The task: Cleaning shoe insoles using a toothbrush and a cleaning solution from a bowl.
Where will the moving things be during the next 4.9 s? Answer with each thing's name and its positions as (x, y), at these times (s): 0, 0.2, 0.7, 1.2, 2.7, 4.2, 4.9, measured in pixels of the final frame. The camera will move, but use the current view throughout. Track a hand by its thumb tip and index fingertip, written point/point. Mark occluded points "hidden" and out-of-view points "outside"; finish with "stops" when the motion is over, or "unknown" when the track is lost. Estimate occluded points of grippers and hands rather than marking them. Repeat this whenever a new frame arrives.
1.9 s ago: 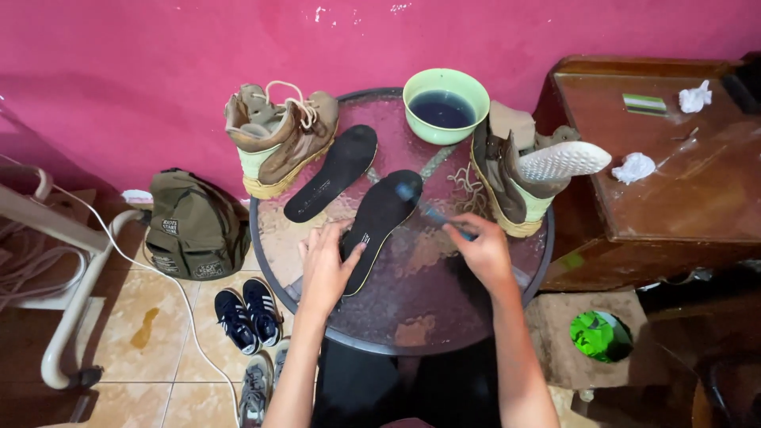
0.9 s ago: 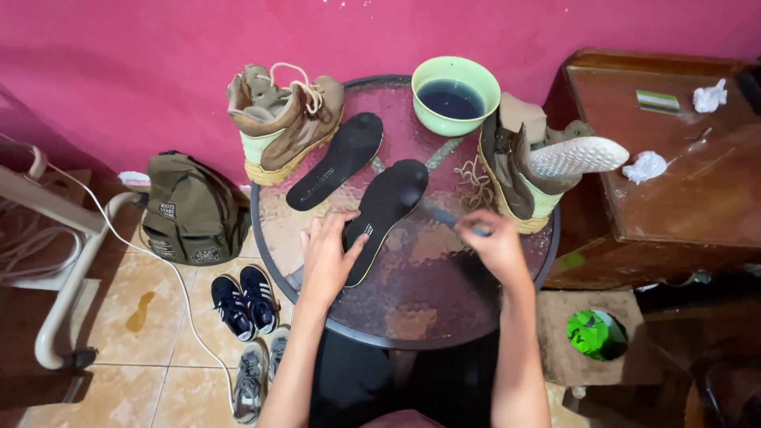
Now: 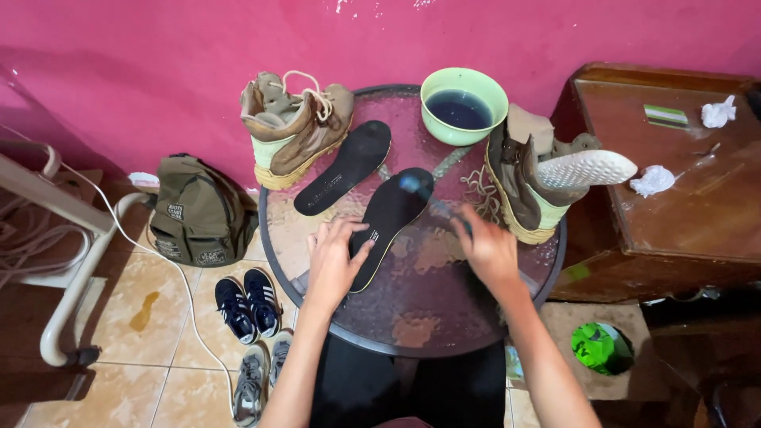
blue toothbrush: (441, 208) (410, 221) (431, 207) (431, 205) (445, 204) (448, 220) (445, 203)
right hand: (452, 222)/(458, 207) (433, 239)/(433, 227) (440, 223)/(439, 211) (443, 224)/(443, 213) (453, 225)/(449, 210) (462, 241)/(461, 232) (452, 220)/(453, 209)

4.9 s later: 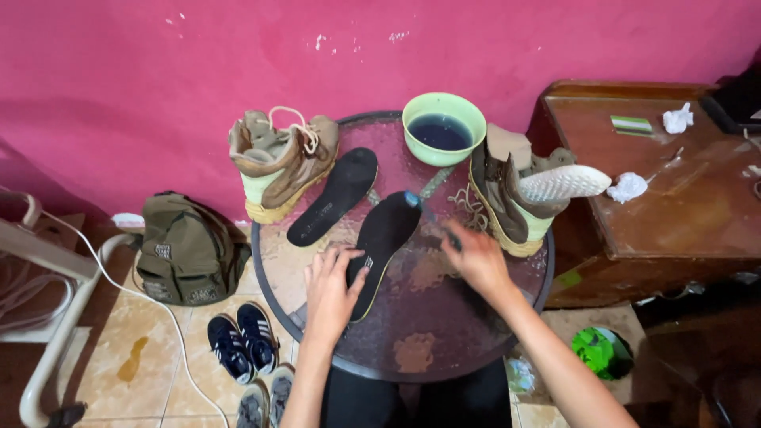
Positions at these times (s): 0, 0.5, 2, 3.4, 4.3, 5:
blue toothbrush: (435, 224) (461, 150) (410, 237) (413, 254) (445, 233) (460, 223)
right hand: (443, 240)/(443, 229) (462, 148)/(462, 147) (419, 250)/(415, 238) (438, 259)/(433, 254) (454, 247)/(454, 236) (474, 231)/(470, 227)

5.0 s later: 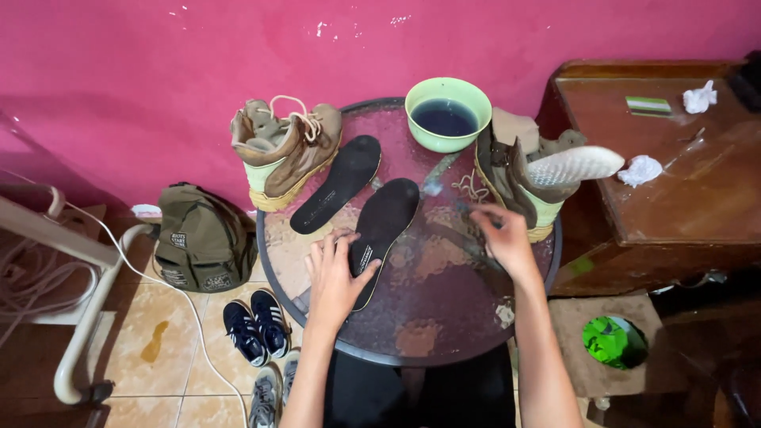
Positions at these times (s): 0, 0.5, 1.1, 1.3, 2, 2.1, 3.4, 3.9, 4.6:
blue toothbrush: (464, 208) (444, 203) (410, 206) (412, 203) (402, 238) (436, 202) (444, 231) (434, 230) (409, 219)
right hand: (478, 216)/(475, 212) (449, 214)/(446, 204) (418, 215)/(413, 204) (419, 216)/(417, 205) (425, 234)/(424, 227) (445, 210)/(441, 202) (457, 246)/(457, 234) (455, 232)/(452, 226) (427, 222)/(423, 218)

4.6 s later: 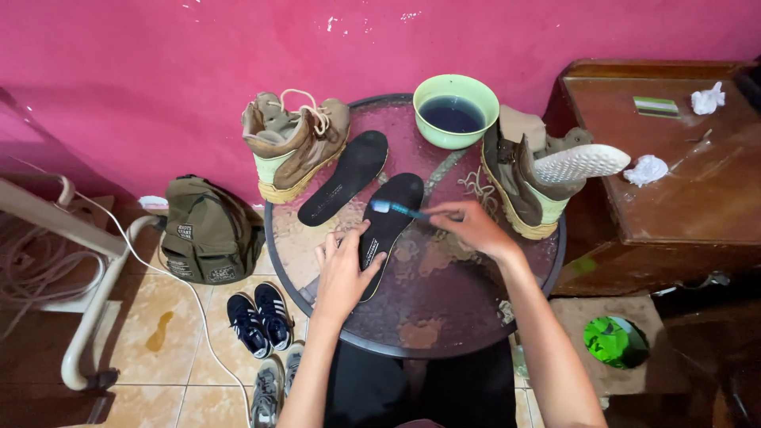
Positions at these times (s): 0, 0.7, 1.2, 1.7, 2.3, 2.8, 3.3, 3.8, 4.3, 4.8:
blue toothbrush: (415, 214) (404, 224) (399, 239) (433, 223) (448, 198) (459, 126) (457, 121) (458, 125) (441, 177) (429, 200)
black insole with yellow edge: (383, 232) (383, 232) (383, 232) (383, 232) (383, 232) (374, 253) (382, 205) (371, 239) (373, 241) (383, 241)
left hand: (383, 257)/(369, 228) (374, 186)/(389, 188) (370, 170)/(392, 184) (369, 172)/(388, 197) (380, 201)/(390, 184) (395, 208)/(399, 177) (343, 182)/(340, 160) (326, 277)/(321, 280) (351, 279)/(336, 257) (372, 254)/(356, 242)
right hand: (432, 217)/(429, 213) (425, 233)/(424, 227) (421, 244)/(416, 235) (456, 225)/(451, 222) (458, 206)/(455, 201) (465, 131)/(467, 126) (465, 123)/(463, 118) (470, 132)/(466, 127) (458, 187)/(447, 175) (441, 205)/(440, 199)

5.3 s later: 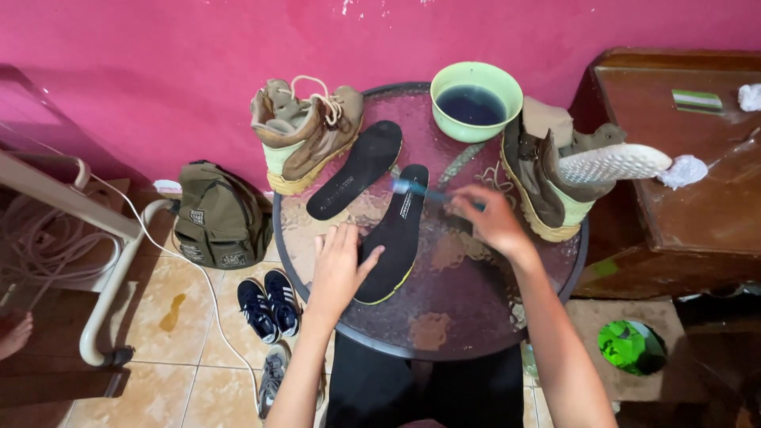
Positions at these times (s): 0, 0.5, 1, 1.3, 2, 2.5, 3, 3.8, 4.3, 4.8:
blue toothbrush: (436, 196) (428, 223) (442, 209) (463, 195) (448, 232) (450, 233) (452, 236) (448, 239) (447, 230) (440, 219)
left hand: (383, 251)/(361, 242) (384, 250)/(365, 240) (384, 251)/(374, 238) (383, 251)/(385, 239) (366, 250)/(380, 239) (363, 251)/(378, 239) stops
right hand: (451, 204)/(448, 195) (452, 223)/(450, 220) (469, 216)/(467, 211) (479, 201)/(476, 199) (474, 235)/(470, 231) (475, 240)/(472, 236) (475, 243)/(473, 237) (475, 247)/(471, 240) (478, 237)/(471, 230) (469, 227)/(465, 220)

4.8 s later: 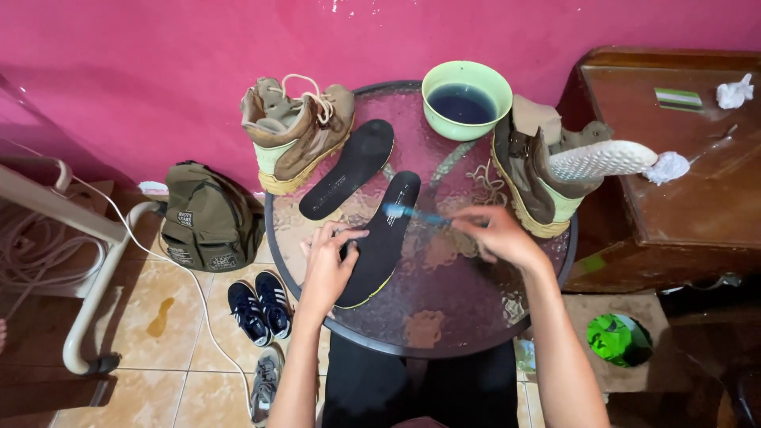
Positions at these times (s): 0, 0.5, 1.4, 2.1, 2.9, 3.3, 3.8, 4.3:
blue toothbrush: (433, 218) (438, 229) (476, 114) (478, 119) (455, 170) (436, 207) (436, 204) (424, 219)
right hand: (461, 224)/(457, 218) (461, 233)/(456, 224) (474, 123)/(476, 119) (485, 150)/(486, 128) (476, 193)/(464, 174) (469, 221)/(451, 206) (465, 214)/(451, 203) (455, 224)/(444, 214)

